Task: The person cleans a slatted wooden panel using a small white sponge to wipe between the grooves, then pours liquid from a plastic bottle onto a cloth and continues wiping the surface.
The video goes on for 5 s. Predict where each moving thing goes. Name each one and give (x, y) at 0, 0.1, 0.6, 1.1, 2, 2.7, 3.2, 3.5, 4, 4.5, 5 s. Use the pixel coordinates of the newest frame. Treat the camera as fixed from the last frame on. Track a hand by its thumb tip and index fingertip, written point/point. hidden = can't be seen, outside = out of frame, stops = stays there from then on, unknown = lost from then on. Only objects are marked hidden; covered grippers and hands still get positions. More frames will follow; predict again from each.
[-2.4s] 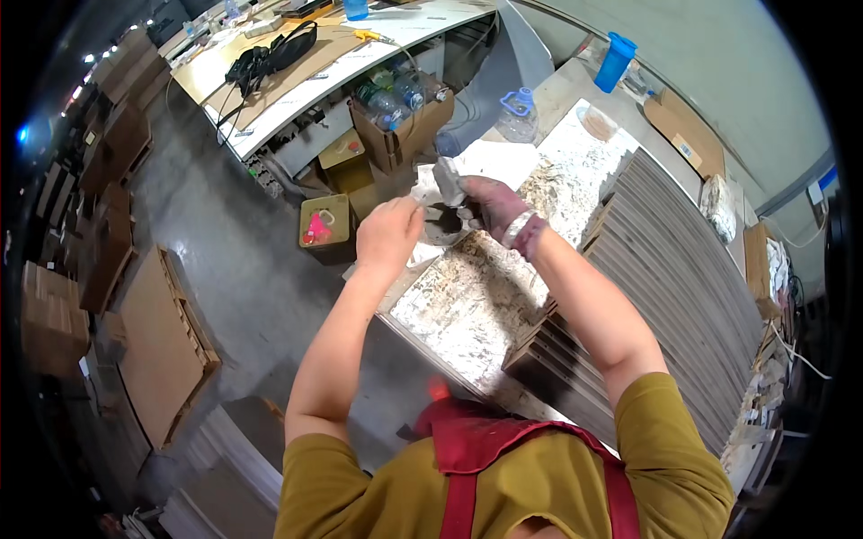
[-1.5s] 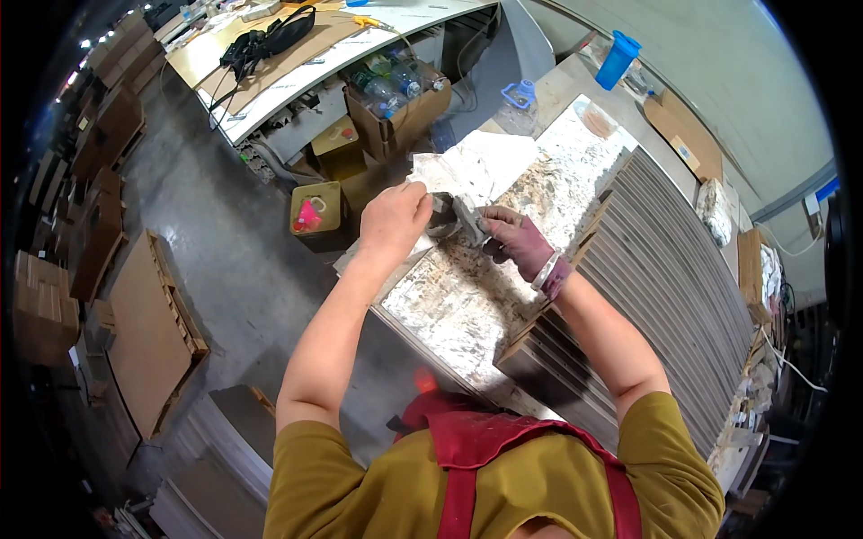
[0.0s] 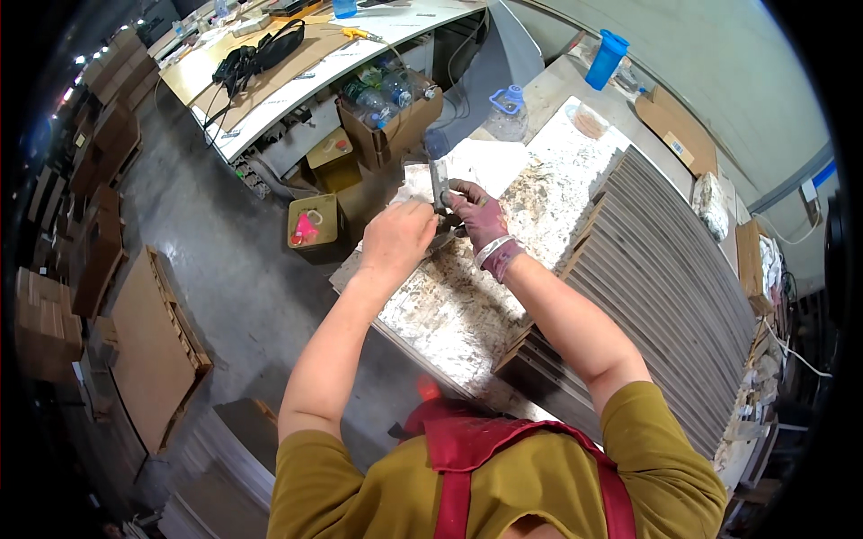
small white-grey sponge block: (440, 183) (435, 188) (449, 187) (469, 212) (649, 355) (729, 425) (709, 391) (647, 394) (718, 430) (638, 402) (700, 437)
left hand: (433, 221)/(425, 222) (430, 219)/(422, 221) (423, 222)/(414, 224) (419, 223)/(407, 227) (554, 410)/(582, 375) (551, 402)/(569, 366) (535, 398)/(569, 363) (539, 399)/(554, 354) (534, 396)/(553, 355) (534, 395)/(551, 354) (542, 393)/(550, 349)
right hand: (445, 195)/(446, 188) (443, 200)/(445, 191) (459, 196)/(453, 194) (495, 218)/(469, 220) (642, 377)/(654, 355) (728, 426)/(733, 424) (702, 409)/(709, 397) (646, 409)/(644, 401) (712, 440)/(719, 431) (637, 415)/(639, 402) (695, 449)/(708, 438)

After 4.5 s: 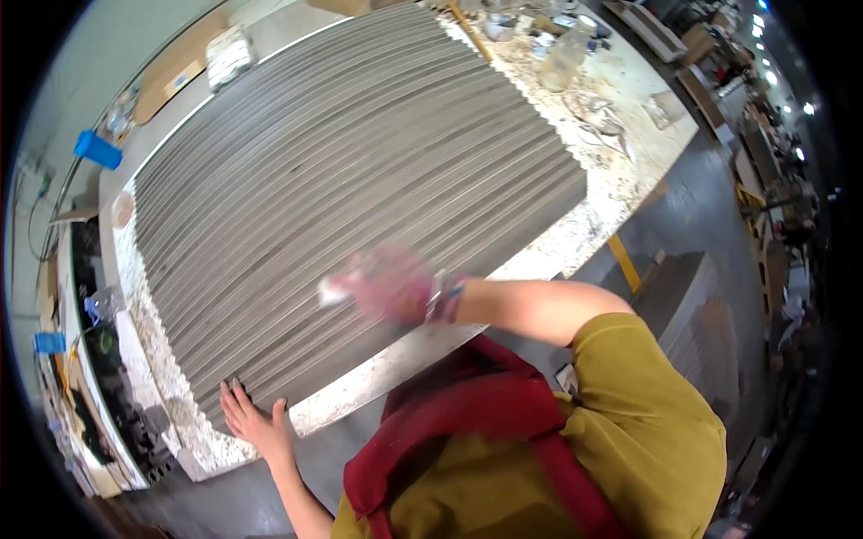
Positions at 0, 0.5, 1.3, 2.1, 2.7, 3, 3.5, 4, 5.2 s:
small white-grey sponge block: (334, 288) (507, 150) (294, 335) (561, 142) (549, 148) (449, 194) (525, 171) (590, 150) (313, 341)
right hand: (351, 296)/(341, 280) (524, 163)/(519, 136) (326, 332)/(304, 318) (561, 158)/(562, 136) (561, 165)/(556, 140) (477, 211)/(468, 186) (540, 193)/(535, 167) (598, 162)/(596, 143) (353, 336)/(329, 316)

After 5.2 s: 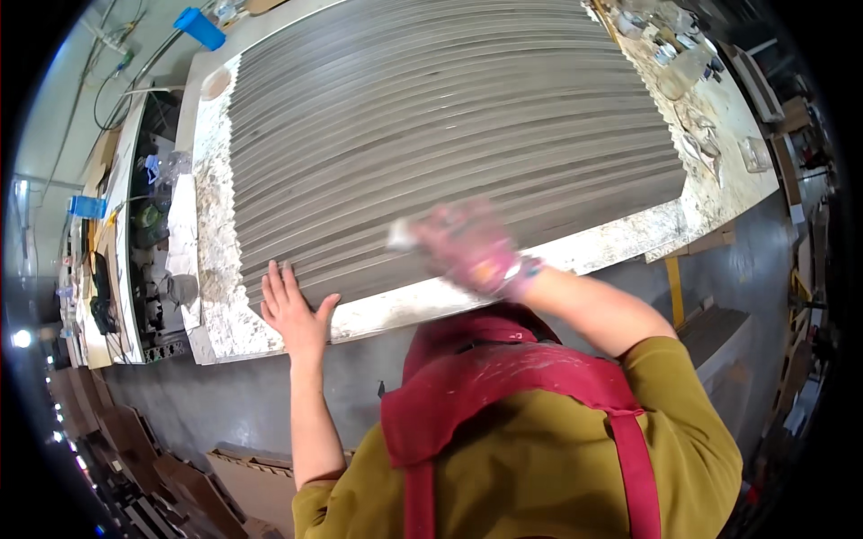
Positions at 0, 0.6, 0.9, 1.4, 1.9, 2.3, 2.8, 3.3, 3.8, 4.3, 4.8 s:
small white-grey sponge block: (403, 236) (352, 227) (347, 186) (426, 174) (555, 83) (427, 61) (557, 33) (638, 59) (636, 69) (312, 154) (607, 38)
left hand: (335, 297)/(286, 267) (341, 295)/(292, 265) (294, 288)/(254, 266) (250, 159)/(227, 139) (291, 109)/(280, 96) (287, 109)/(276, 98) (287, 109)/(271, 101) (277, 116)/(263, 108) (274, 119)/(261, 111) (267, 115)/(262, 106) unknown
right hand: (446, 243)/(429, 216) (390, 231)/(370, 215) (377, 194)/(362, 177) (467, 171)/(452, 155) (550, 110)/(545, 86) (438, 70)/(439, 66) (541, 46)/(542, 34) (635, 64)/(644, 63) (638, 85)/(641, 65) (314, 150)/(320, 127) (612, 48)/(613, 34)

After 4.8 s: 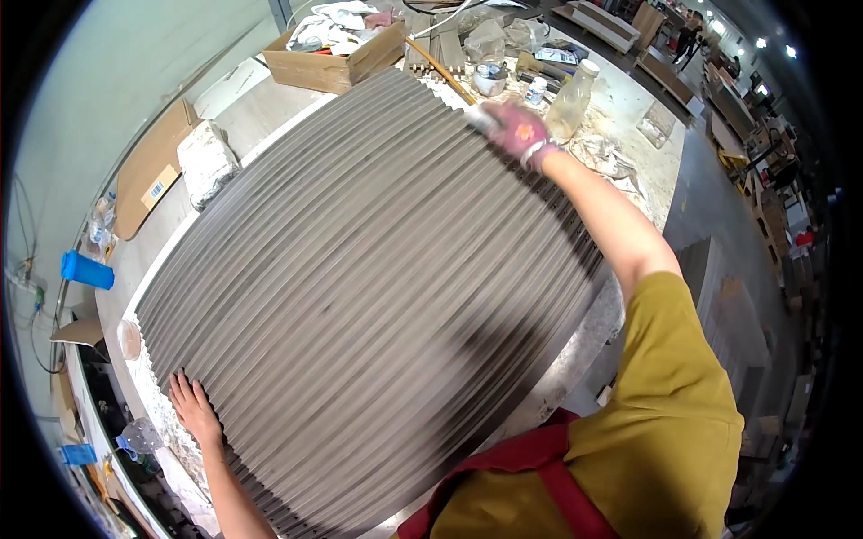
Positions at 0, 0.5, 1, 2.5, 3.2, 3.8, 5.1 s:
small white-grey sponge block: (479, 120) (500, 118) (272, 332) (352, 146) (434, 117) (251, 283) (240, 279)
right hand: (489, 130)/(483, 110) (508, 123)/(505, 108) (276, 333)/(266, 320) (361, 155)/(351, 145) (448, 125)/(437, 112) (256, 275)/(251, 267) (248, 271)/(241, 269)

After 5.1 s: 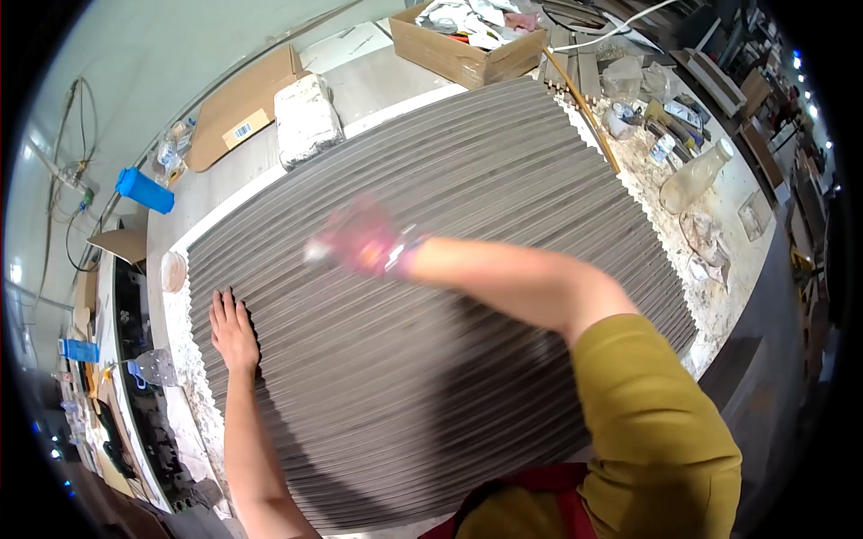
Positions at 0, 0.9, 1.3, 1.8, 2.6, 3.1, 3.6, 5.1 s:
small white-grey sponge block: (318, 251) (587, 106) (554, 114) (288, 272) (504, 81) (553, 72) (548, 86) (580, 101)
right hand: (330, 245)/(323, 239) (594, 112)/(592, 107) (565, 123)/(560, 108) (291, 265)/(298, 254) (512, 91)/(512, 82) (558, 77)/(561, 74) (538, 96)/(542, 92) (578, 106)/(575, 94)

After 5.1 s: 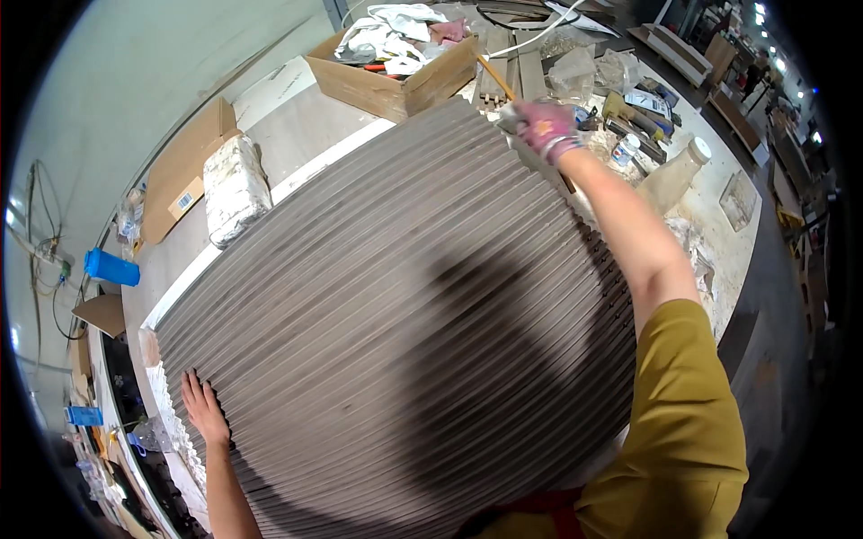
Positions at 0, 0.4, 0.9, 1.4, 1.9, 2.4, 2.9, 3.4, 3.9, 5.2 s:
small white-grey sponge block: (508, 119) (443, 143) (277, 239) (251, 228) (370, 143) (177, 325) (284, 204) (350, 140) (209, 261) (157, 311)
left hand: (204, 388)/(189, 373) (208, 381)/(193, 369) (215, 374)/(198, 359) (191, 372)/(177, 357) (188, 370)/(175, 356) (189, 370)/(169, 357) (190, 367)/(173, 355) (189, 372)/(172, 359) (195, 365)/(170, 352) (223, 454)/(201, 438)
right hand: (505, 126)/(502, 111) (450, 167)/(442, 139) (276, 248)/(279, 240) (266, 242)/(264, 228) (359, 163)/(366, 148) (193, 330)/(187, 313) (293, 222)/(295, 208) (355, 155)/(357, 137) (216, 279)/(211, 265) (167, 321)/(163, 309)

